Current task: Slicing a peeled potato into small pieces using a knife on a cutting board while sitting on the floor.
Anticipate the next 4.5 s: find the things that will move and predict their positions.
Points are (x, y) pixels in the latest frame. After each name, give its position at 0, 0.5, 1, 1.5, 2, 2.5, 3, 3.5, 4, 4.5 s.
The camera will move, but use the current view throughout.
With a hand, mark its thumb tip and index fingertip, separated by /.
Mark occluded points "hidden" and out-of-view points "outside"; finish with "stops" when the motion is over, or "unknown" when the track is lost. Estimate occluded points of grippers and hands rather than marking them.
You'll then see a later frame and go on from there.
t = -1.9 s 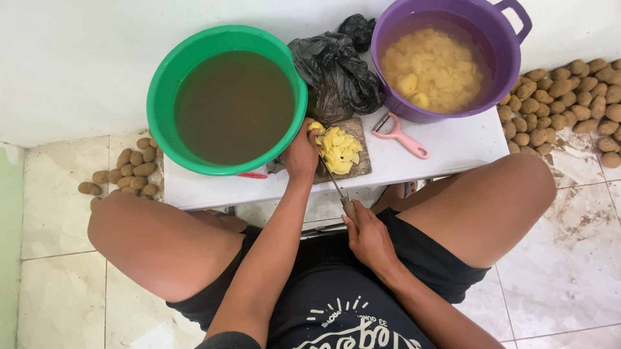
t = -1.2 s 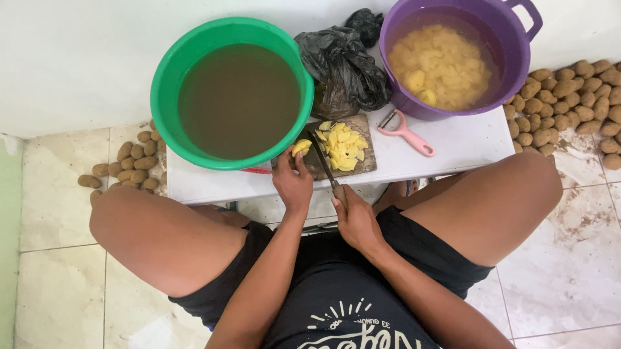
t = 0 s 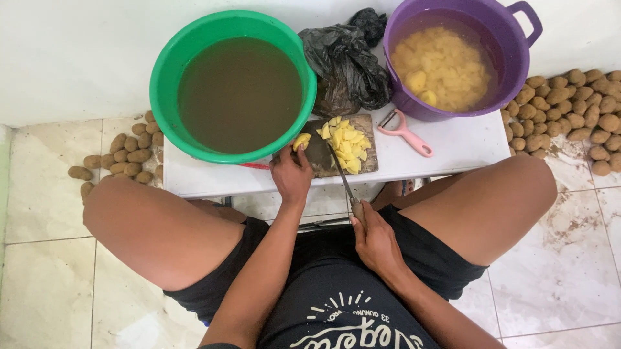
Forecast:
kitchen knife: (346, 184) (341, 187) (330, 169) (341, 173) (337, 177) (337, 179) (337, 185) stops
peeled potato piece: (302, 142) (300, 142) (303, 144) (307, 134) (309, 148) (310, 153) stops
left hand: (302, 147)/(296, 145) (301, 147)/(296, 145) (302, 149)/(298, 151) (310, 136)/(300, 133) (308, 159)/(310, 156) (312, 159)/(309, 150) (306, 154)/(308, 144) stops
right hand: (352, 219)/(363, 200) (351, 223)/(358, 202) (336, 200)/(347, 184) (345, 203)/(355, 188) (342, 209)/(353, 193) (349, 210)/(356, 196) (346, 214)/(352, 204) stops

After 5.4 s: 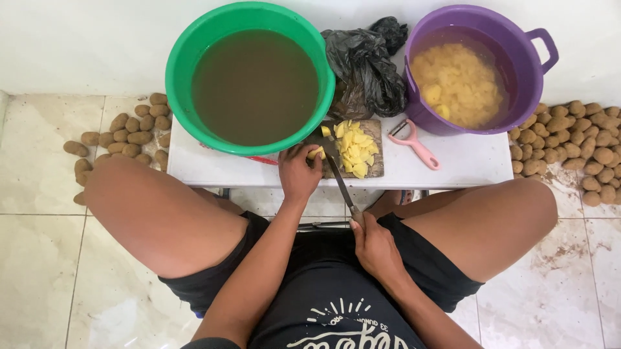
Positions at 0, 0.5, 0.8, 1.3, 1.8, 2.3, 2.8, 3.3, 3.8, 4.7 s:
kitchen knife: (345, 193) (341, 185) (342, 187) (340, 186) (348, 188) (342, 187) (334, 179) (352, 196) (340, 185) (342, 190)
right hand: (354, 222)/(362, 215) (350, 215)/(356, 206) (349, 216)/(358, 205) (343, 214)/(354, 203) (357, 221)/(366, 213) (350, 219)/(358, 207) (339, 205)/(350, 195) (367, 225)/(373, 220) (350, 216)/(357, 206) (348, 221)/(360, 208)

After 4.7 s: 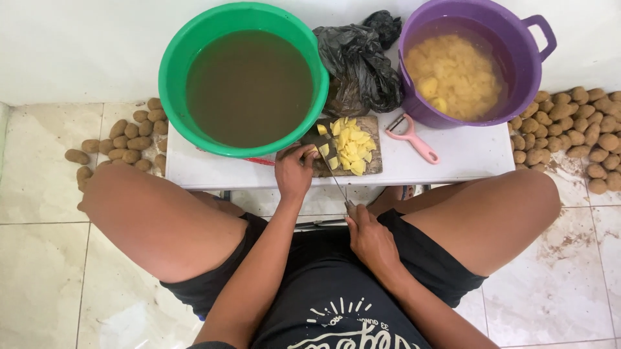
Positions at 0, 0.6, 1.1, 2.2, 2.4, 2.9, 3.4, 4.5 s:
kitchen knife: (341, 189) (344, 187) (340, 186) (353, 191) (346, 184) (340, 186) (342, 192) (334, 184)
right hand: (347, 220)/(359, 206) (356, 218)/(363, 206) (350, 218)/(359, 204) (371, 218)/(376, 215) (359, 215)/(364, 207) (350, 216)/(360, 204) (352, 224)/(362, 211) (340, 211)/(352, 196)

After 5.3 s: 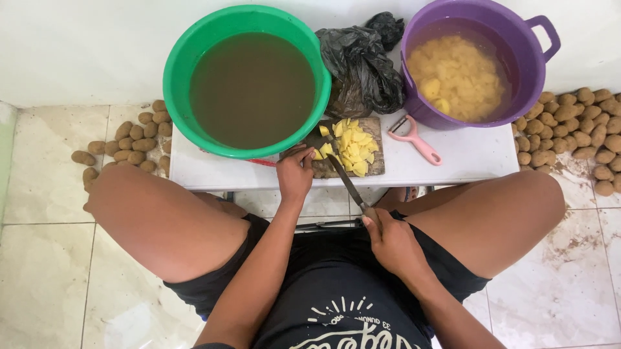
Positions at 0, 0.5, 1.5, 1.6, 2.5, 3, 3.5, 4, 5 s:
kitchen knife: (352, 190) (334, 183) (338, 187) (342, 191) (363, 194) (342, 183) (341, 184) (341, 187) (348, 193)
right hand: (366, 220)/(375, 214) (343, 214)/(354, 202) (346, 219)/(360, 205) (352, 224)/(364, 212) (389, 215)/(385, 232) (357, 212)/(363, 199) (353, 213)/(361, 199) (353, 214)/(359, 200) (359, 227)/(369, 214)

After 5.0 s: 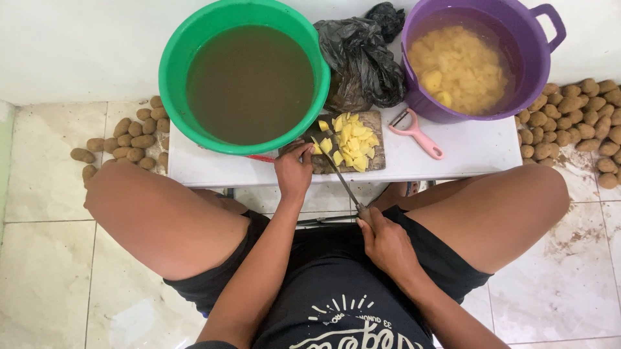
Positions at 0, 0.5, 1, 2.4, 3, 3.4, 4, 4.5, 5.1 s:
kitchen knife: (348, 189) (337, 176) (339, 178) (345, 189) (339, 186) (337, 180) (348, 184) (337, 181) (334, 179)
right hand: (359, 223)/(370, 210) (347, 205)/(358, 192) (349, 210)/(360, 196) (359, 226)/(370, 211) (350, 217)/(359, 201) (344, 208)/(354, 192) (366, 215)/(374, 208) (348, 211)/(359, 195) (342, 206)/(354, 190)

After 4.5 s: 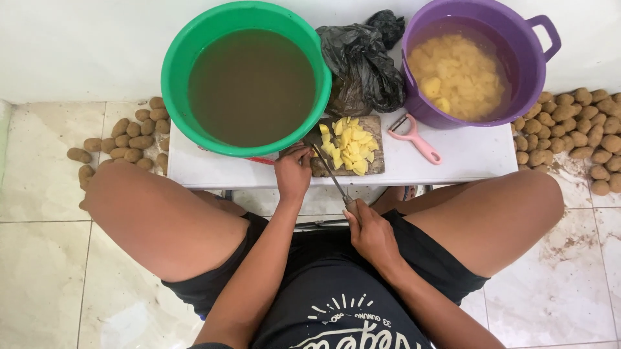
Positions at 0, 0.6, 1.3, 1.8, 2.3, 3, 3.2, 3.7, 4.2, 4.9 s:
kitchen knife: (337, 183) (333, 182) (357, 189) (356, 178) (340, 182) (346, 193) (351, 191) (335, 184) (335, 186) (352, 192)
right hand: (347, 213)/(358, 198) (341, 208)/(353, 193) (383, 209)/(378, 227) (370, 208)/(376, 202) (350, 212)/(360, 198) (357, 225)/(367, 211) (364, 221)/(372, 213) (348, 214)/(357, 199) (342, 214)/(354, 198) (371, 218)/(377, 215)

